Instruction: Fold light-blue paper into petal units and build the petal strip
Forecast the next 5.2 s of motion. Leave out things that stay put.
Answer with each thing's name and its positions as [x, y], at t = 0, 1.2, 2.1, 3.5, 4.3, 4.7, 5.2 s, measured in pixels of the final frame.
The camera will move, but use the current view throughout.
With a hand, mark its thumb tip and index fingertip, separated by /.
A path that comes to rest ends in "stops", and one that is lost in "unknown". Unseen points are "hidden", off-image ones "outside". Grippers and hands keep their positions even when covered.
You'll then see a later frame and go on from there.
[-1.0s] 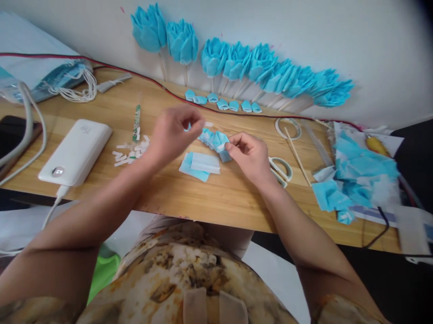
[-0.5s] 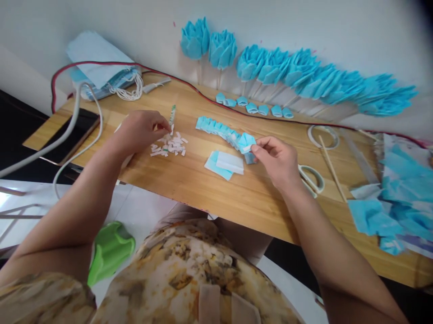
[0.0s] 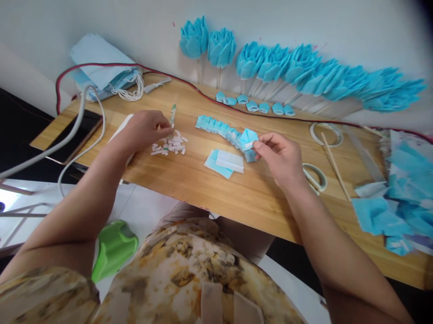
folded light-blue paper petal: [248, 140] [252, 133] [253, 135] [250, 139] [251, 135] [250, 132] [230, 133]
left hand: [170, 130]/[168, 132] [244, 135]/[240, 140] [245, 142]/[245, 144] [240, 144]/[243, 149] unknown
right hand: [253, 143]/[254, 145] [254, 141]/[254, 148] [252, 144]/[254, 149] [249, 147]/[251, 151] [249, 144]/[253, 148] [248, 141]/[252, 145] [230, 142]/[235, 147]

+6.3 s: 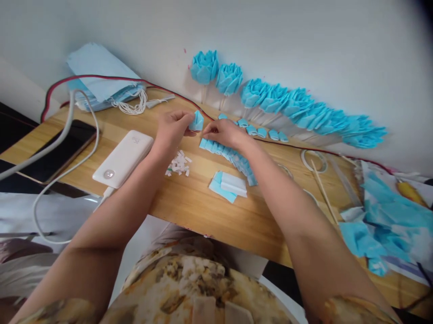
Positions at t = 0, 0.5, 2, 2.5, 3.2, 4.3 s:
folded light-blue paper petal: [197, 122] [209, 137] [214, 141] [214, 138] [218, 135] [217, 136]
left hand: [195, 115]/[196, 121] [210, 131]/[210, 136] [213, 138]/[214, 144] [218, 127]/[216, 139] [215, 142]/[209, 145] [215, 141]/[207, 146]
right hand: [204, 137]/[205, 138] [219, 141]/[222, 142] [215, 141]/[215, 133] [220, 137]/[223, 139] [223, 138]/[221, 125] [223, 135]/[220, 123]

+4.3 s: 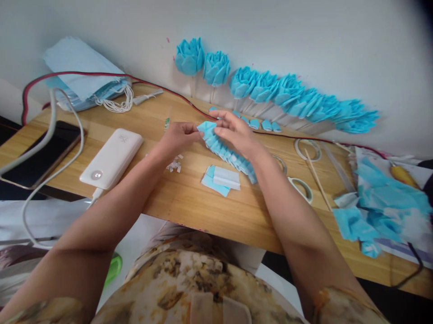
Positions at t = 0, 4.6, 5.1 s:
strip of light-blue petals: [228, 155] [212, 135] [212, 135]
right hand: [212, 128]/[209, 115] [273, 175]/[269, 173] [238, 191]/[237, 184]

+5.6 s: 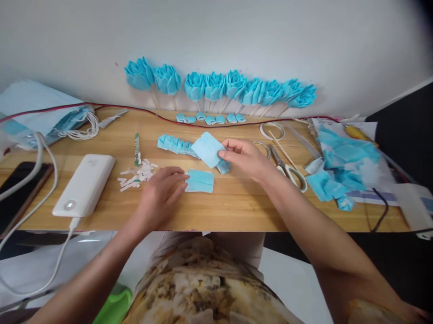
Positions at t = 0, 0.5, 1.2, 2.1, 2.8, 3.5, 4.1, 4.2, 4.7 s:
left hand: [187, 183]/[191, 178] [213, 140]/[211, 148] [210, 145]/[205, 155] [195, 134]/[204, 141] [202, 142]/[209, 144] [209, 147]/[214, 149] [212, 149]/[211, 153] [211, 149]/[210, 154] [209, 144]/[207, 142]
right hand: [218, 153]/[219, 157] [224, 138]/[217, 149] [225, 139]/[212, 140] [225, 146]/[218, 149] [232, 147]/[220, 135] [221, 149]/[219, 148] [222, 146]/[219, 139] [223, 145]/[219, 135] [217, 154]/[214, 133]

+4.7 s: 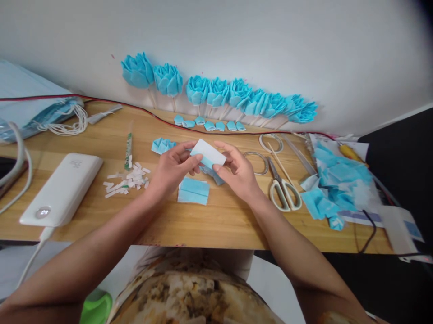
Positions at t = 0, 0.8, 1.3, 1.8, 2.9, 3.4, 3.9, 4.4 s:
light-blue paper piece with white back: [208, 155] [203, 154] [203, 155] [204, 156] [210, 154] [214, 168] [212, 171] [213, 172]
left hand: [206, 156]/[204, 152] [205, 156]/[201, 169] [207, 158]/[198, 172] [211, 162]/[200, 177] [207, 161]/[200, 171] [210, 173]/[203, 181] [211, 168]/[201, 180] [212, 167]/[202, 180]
right hand: [214, 166]/[213, 143] [226, 159]/[219, 139] [211, 168]/[208, 170] [213, 164]/[213, 165] [209, 169]/[209, 145] [211, 166]/[212, 163] [217, 168]/[214, 168] [219, 169]/[214, 170]

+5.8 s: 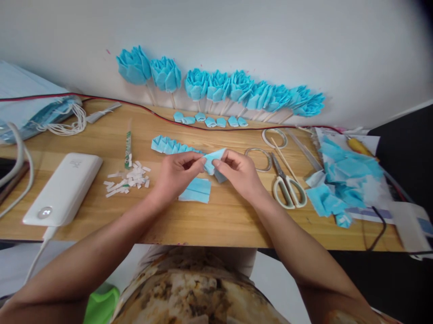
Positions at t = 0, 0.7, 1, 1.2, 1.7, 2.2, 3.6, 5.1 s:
light-blue paper piece with white back: [213, 160] [213, 158] [209, 154] [208, 153] [211, 155] [212, 157] [205, 155] [209, 156]
right hand: [212, 162]/[220, 170] [216, 158]/[219, 165] [215, 162]/[218, 155] [214, 163]/[216, 163] [216, 159]/[219, 161] [214, 159]/[216, 165] [221, 158]/[213, 150] [211, 164]/[210, 159]

